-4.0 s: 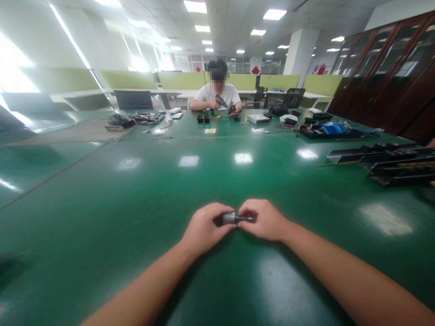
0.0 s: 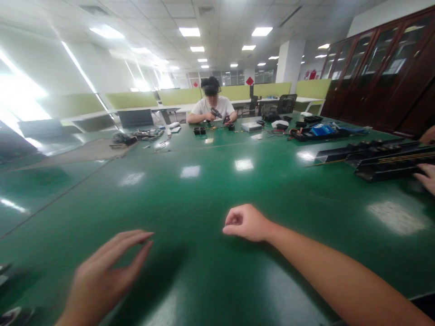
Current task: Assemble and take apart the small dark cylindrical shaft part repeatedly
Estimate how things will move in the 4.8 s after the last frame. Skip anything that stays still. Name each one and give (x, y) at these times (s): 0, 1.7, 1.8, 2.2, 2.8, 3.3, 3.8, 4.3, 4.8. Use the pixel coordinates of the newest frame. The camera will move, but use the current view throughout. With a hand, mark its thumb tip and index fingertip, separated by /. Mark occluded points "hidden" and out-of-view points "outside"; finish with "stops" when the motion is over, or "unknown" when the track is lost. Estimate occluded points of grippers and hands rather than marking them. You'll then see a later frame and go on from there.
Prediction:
small dark and silver cylindrical shaft part: hidden hidden hidden hidden (166, 219) (220, 217) (219, 219) (218, 211) (217, 212)
right hand: (223, 233)/(227, 228) (225, 242)/(224, 236) (225, 242)/(224, 236) (226, 243)/(224, 237) (227, 234)/(227, 229) (234, 222)/(233, 222) (234, 226)/(232, 225) stops

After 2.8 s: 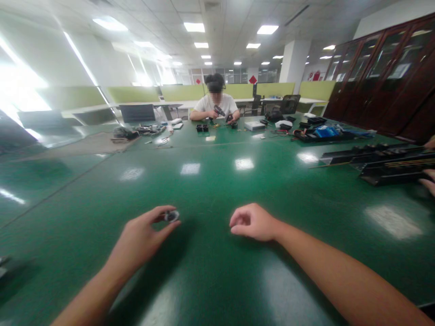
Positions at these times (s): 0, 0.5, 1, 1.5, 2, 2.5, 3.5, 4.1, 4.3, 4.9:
small dark and silver cylindrical shaft part: (171, 216) (225, 216) (223, 217) (222, 210) (222, 210) (222, 211) (225, 220) stops
left hand: (178, 223)/(174, 213) (228, 222)/(230, 209) (228, 221)/(228, 212) (228, 216)/(225, 209) (228, 216)/(225, 205) (227, 217)/(226, 208) (230, 225)/(232, 215) (229, 223)/(229, 216) (231, 225)/(230, 215) (232, 226)/(230, 216)
right hand: (232, 233)/(232, 228) (239, 221)/(237, 221) (239, 225)/(236, 224) (239, 226)/(235, 224) (238, 227)/(237, 225) (238, 227)/(237, 224) (240, 225)/(236, 222) (240, 225)/(234, 216) (241, 224)/(233, 216) (237, 223)/(232, 219)

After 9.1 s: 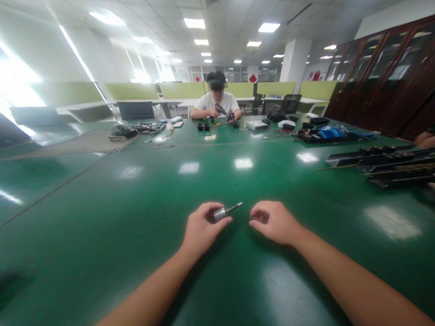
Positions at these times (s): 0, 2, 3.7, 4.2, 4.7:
tiny dark metal nut: (253, 217) (243, 233) hidden hidden hidden
left hand: (230, 218)/(224, 209) (182, 249)/(190, 230) unknown
right hand: (253, 223)/(253, 220) (244, 240)/(242, 236) (244, 246)/(242, 240) stops

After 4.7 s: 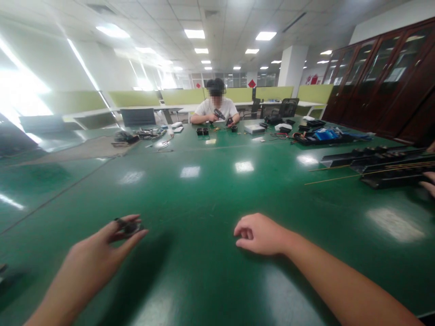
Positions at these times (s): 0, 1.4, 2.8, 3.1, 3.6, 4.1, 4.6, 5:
right hand: (239, 244)/(236, 239) (241, 238)/(246, 236) (241, 237)/(246, 237) (241, 237)/(246, 237) (240, 236)/(246, 237) (240, 232)/(245, 234) (254, 214)/(242, 206) (247, 222)/(240, 216)

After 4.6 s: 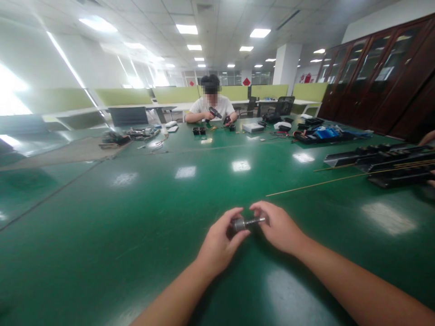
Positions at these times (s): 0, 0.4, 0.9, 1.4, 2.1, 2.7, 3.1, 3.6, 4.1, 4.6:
small dark and silver cylindrical shaft part: (241, 225) (242, 230) (241, 229) (241, 228) (239, 227) (239, 226) (238, 225) (237, 224) (236, 223) (223, 213)
left hand: (246, 232)/(243, 213) (246, 236)/(246, 227) (247, 236)/(245, 225) (246, 235)/(245, 224) (244, 233)/(243, 222) (244, 233)/(243, 221) (243, 231)/(242, 220) (242, 230)/(241, 219) (240, 229)/(240, 218) (231, 217)/(225, 209)
right hand: (263, 222)/(250, 213) (256, 232)/(249, 226) (254, 232)/(248, 230) (254, 232)/(250, 231) (253, 231)/(251, 229) (256, 229)/(254, 227) (258, 227)/(257, 226) (258, 226)/(258, 226) stops

